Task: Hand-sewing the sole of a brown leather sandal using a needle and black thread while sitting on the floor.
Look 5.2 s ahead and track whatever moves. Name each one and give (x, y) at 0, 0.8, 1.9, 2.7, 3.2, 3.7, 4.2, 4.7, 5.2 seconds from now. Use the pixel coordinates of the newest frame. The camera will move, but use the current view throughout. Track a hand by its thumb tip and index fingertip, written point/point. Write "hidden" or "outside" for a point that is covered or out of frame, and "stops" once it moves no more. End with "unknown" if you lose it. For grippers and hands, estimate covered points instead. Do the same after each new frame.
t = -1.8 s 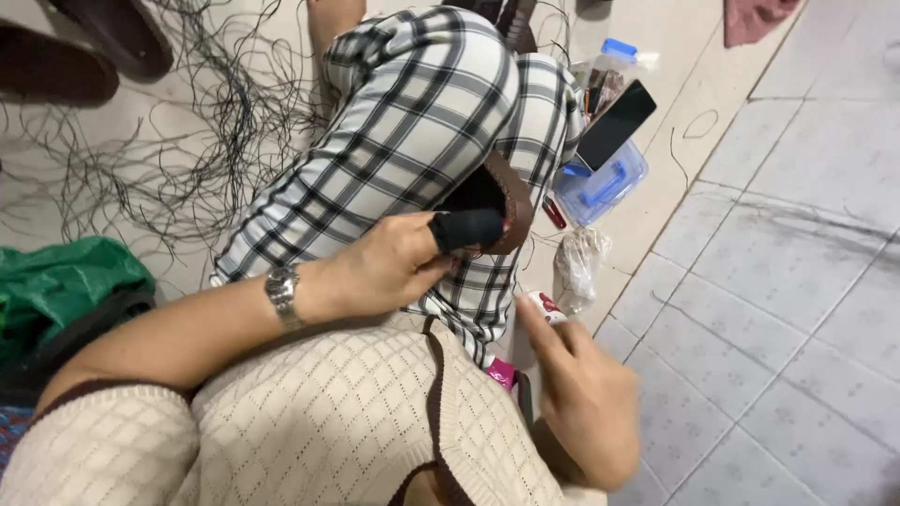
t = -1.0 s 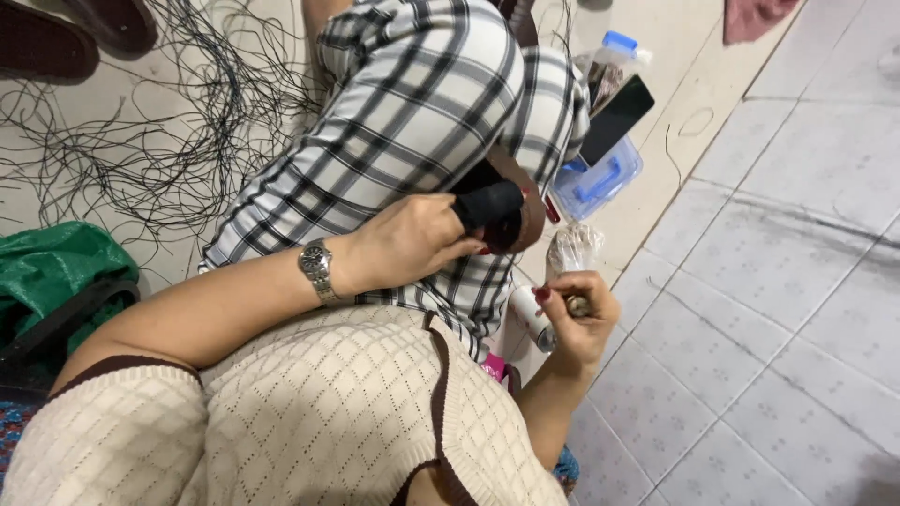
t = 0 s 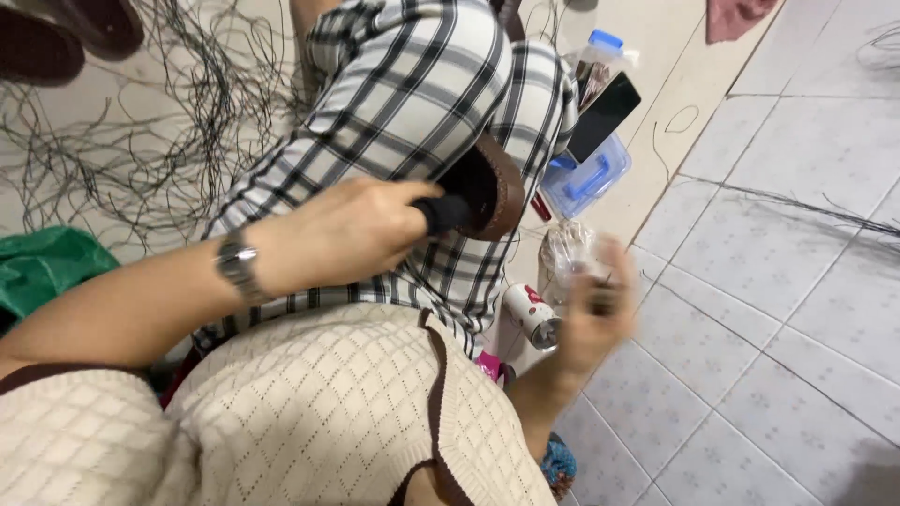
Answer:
brown leather sandal: (488, 187) (488, 187) (504, 202) (482, 197) (482, 197) (485, 200) (486, 201) (488, 201) (480, 198)
sewing awl needle: (600, 298) hidden (496, 243) (485, 262) (483, 253) (481, 261) (519, 316) (548, 313) (565, 333)
black sewing thread: hidden hidden hidden hidden (467, 245) (472, 255) (489, 271) (504, 279) (502, 273)
left hand: (412, 215)/(422, 210) (439, 238)/(408, 229) (467, 231)/(463, 202) (451, 238)/(440, 219) (442, 256)/(446, 245) (453, 266)/(452, 254) (449, 252)/(469, 227) (455, 254)/(467, 224) (388, 204)/(393, 180)
right hand: (588, 273)/(619, 251) (441, 353)/(425, 336) (505, 291)/(498, 245) (492, 286)/(496, 257) (497, 268)/(493, 253) (501, 285)/(487, 256) (489, 313)/(493, 303) (509, 314)/(512, 319) (554, 300)/(558, 284)

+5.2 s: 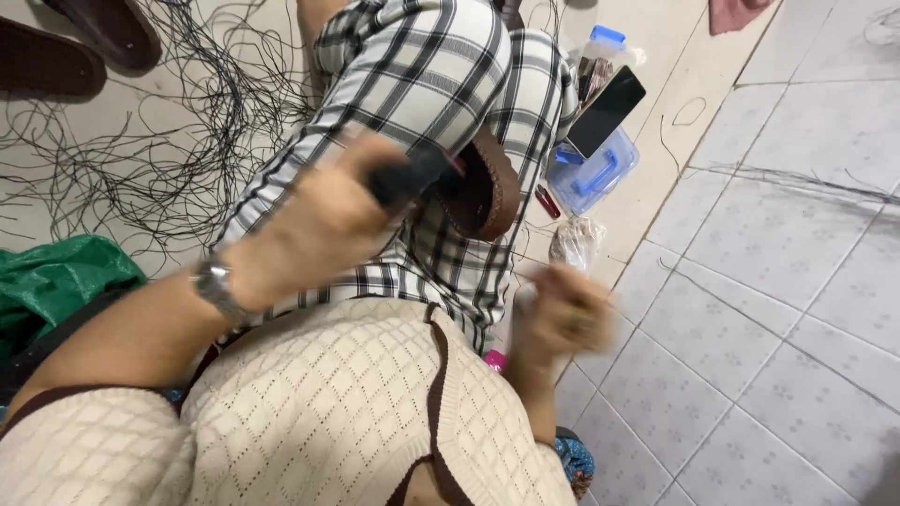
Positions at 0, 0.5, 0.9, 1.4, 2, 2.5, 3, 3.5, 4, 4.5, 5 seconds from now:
brown leather sandal: (482, 184) (482, 184) (482, 184) (482, 184) (482, 184) (482, 184) (504, 195) (499, 191) (483, 185) (488, 184) (493, 174)
sewing awl needle: (577, 323) (567, 286) (536, 281) (514, 282) (511, 266) (508, 251) (527, 262) (486, 227) (496, 255) (492, 253) (533, 312)
black sewing thread: (510, 263) (507, 256) (504, 251) (477, 245) (429, 202) (393, 170) (417, 193) (443, 216) (469, 241) (476, 247) (499, 266)
left hand: (391, 194)/(395, 170) (432, 225)/(437, 219) (428, 151)/(421, 154) (453, 222)/(419, 229) (475, 249)/(440, 242) (338, 115)/(255, 97) (472, 212)/(484, 188) (469, 198)/(480, 176) (439, 246)/(422, 249) (450, 259)/(451, 242) (464, 244)/(475, 230)
right hand: (565, 290)/(569, 273) (551, 269)/(575, 248) (505, 255)/(511, 242) (484, 250)/(481, 256) (452, 350)/(437, 319) (522, 270)/(501, 234) (521, 283)/(503, 233) (503, 260)/(490, 229) (508, 273)/(509, 260) (507, 271)/(501, 252) (503, 302)/(505, 283)

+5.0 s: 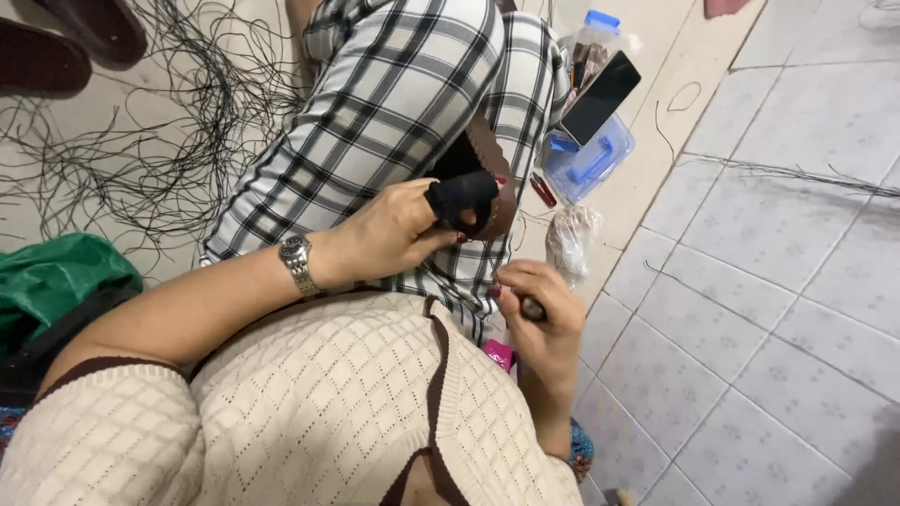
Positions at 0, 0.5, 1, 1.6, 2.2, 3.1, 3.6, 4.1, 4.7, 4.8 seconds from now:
brown leather sandal: (485, 169) (466, 182) (484, 172) (468, 178) (468, 178) (468, 178) (483, 180) (485, 181) (468, 174) (468, 174)
sewing awl needle: (526, 304) (504, 282) (480, 279) (622, 285) (508, 273) (508, 256) (509, 258) (479, 230) (477, 243) (479, 243)
black sewing thread: (492, 259) (467, 254) (448, 251) (521, 231) (467, 239) (344, 138) hidden hidden (463, 243) (464, 233)
left hand: (458, 237)/(468, 223) (448, 241)/(449, 228) (436, 263)/(433, 253) (397, 211)/(402, 197) (458, 209)/(408, 211) (237, 81)/(155, 81) (466, 205)/(459, 194) (461, 201)/(462, 186) (429, 266)/(447, 254) (434, 249)/(447, 235)
right hand: (497, 295)/(498, 275) (472, 281)/(470, 279) (462, 266)/(461, 252) (606, 267)/(636, 249) (478, 245)/(474, 255) (503, 267)/(483, 230) (503, 277)/(486, 227) (501, 271)/(483, 230) (494, 268)/(486, 248) (493, 268)/(487, 250)

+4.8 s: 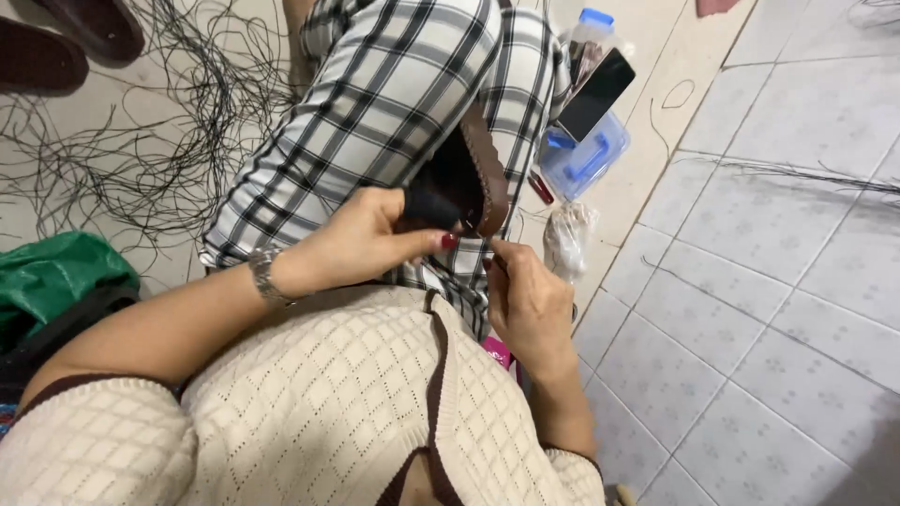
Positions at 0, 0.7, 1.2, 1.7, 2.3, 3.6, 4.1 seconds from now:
brown leather sandal: (474, 169) (473, 168) (470, 168) (466, 167) (481, 174) (519, 117) (519, 117)
sewing awl needle: (484, 240) (521, 303) (519, 302) (522, 307) (474, 300) (525, 224) (519, 215)
black sewing thread: (468, 231) (486, 259) (480, 264) (472, 270) (452, 259) (500, 198) (484, 178)
left hand: (439, 247)/(451, 232) (447, 242)/(459, 224) (451, 240)/(457, 225) (459, 241)/(468, 218) (430, 268)/(428, 258) (462, 227)/(440, 231) (473, 168)/(427, 174)
right hand: (498, 265)/(492, 247) (492, 297)/(497, 286) (477, 297)/(490, 285) (476, 301)/(477, 302) (461, 270)/(463, 265) (495, 203)/(494, 219) (489, 191)/(486, 210)

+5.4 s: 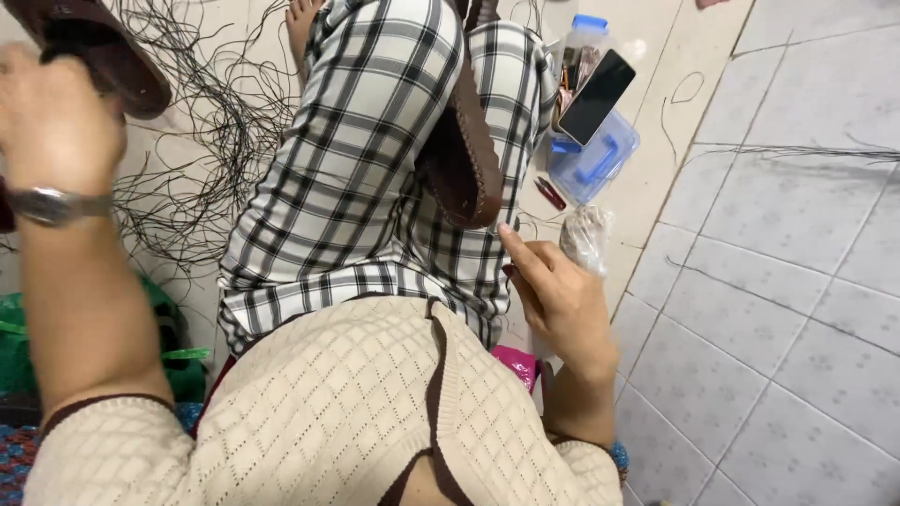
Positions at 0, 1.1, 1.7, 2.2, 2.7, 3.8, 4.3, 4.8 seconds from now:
sewing awl needle: (512, 264) (483, 227) (489, 238) (480, 236) (527, 294) (653, 330) (524, 272) (518, 252)
black sewing thread: hidden hidden (464, 236) (470, 232) (487, 257) (537, 255) (471, 270) (474, 221)
left hand: (126, 70)/(86, 76) (453, 213)/(461, 184) (437, 249)/(421, 229) (440, 256)/(444, 237) (450, 241)/(465, 223) (318, 115)/(298, 102) (426, 284)/(399, 279) (460, 203)/(413, 211)
right hand: (515, 265)/(503, 226) (509, 269)/(488, 226) (498, 257)/(492, 235) (505, 265)/(488, 240) (492, 284)/(497, 273) (652, 290)/(639, 287) (494, 255)/(506, 229) (483, 233)/(481, 241)

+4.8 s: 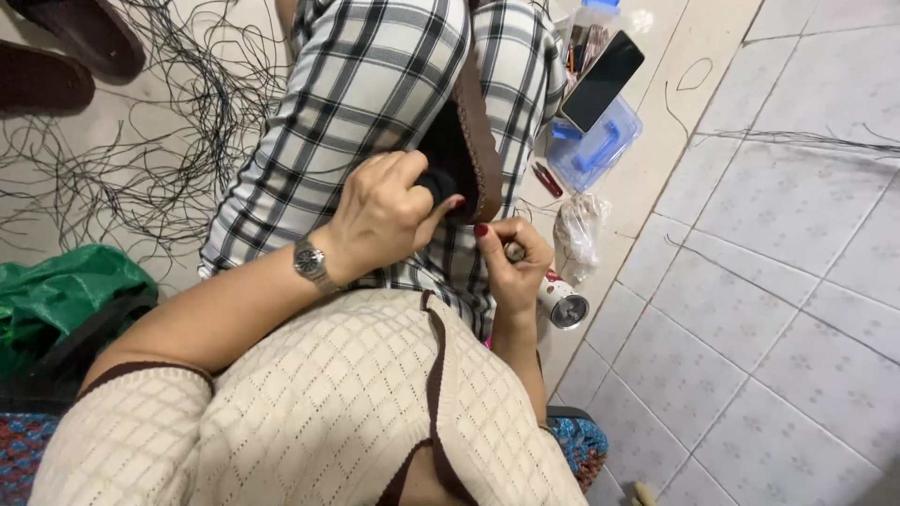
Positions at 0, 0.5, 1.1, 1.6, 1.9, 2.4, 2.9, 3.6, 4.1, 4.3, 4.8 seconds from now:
brown leather sandal: (467, 141) (452, 106) (482, 128) (462, 139) (462, 139) (471, 140) (468, 140) (461, 147) (461, 147) (471, 141) (458, 147)
sewing awl needle: (515, 252) (488, 231) (535, 214) (533, 235) (526, 243) (515, 256) (477, 230) (476, 252) (484, 250) (516, 287) (513, 301)
black sewing thread: (471, 221) hidden hidden hidden hidden hidden hidden (454, 257) (470, 246) (494, 262) (477, 260)
left hand: (458, 203)/(411, 211) (447, 219)/(417, 224) (453, 246)/(450, 245) (140, 108)/(140, 115) (252, 119)/(195, 94) (451, 234)/(470, 177) (464, 227)/(461, 182) (425, 268)/(433, 254) (435, 260)/(452, 240) (432, 250)/(452, 234) (446, 248)/(460, 215)
right hand: (480, 232)/(478, 241) (458, 208)/(478, 171) (486, 211)/(512, 161) (507, 234)/(521, 188) (523, 272)/(509, 230) (507, 262)/(481, 229) (497, 266)/(477, 227) (480, 261)/(478, 246) (511, 282)/(489, 252) (531, 325)/(516, 282) (473, 292)/(477, 287)

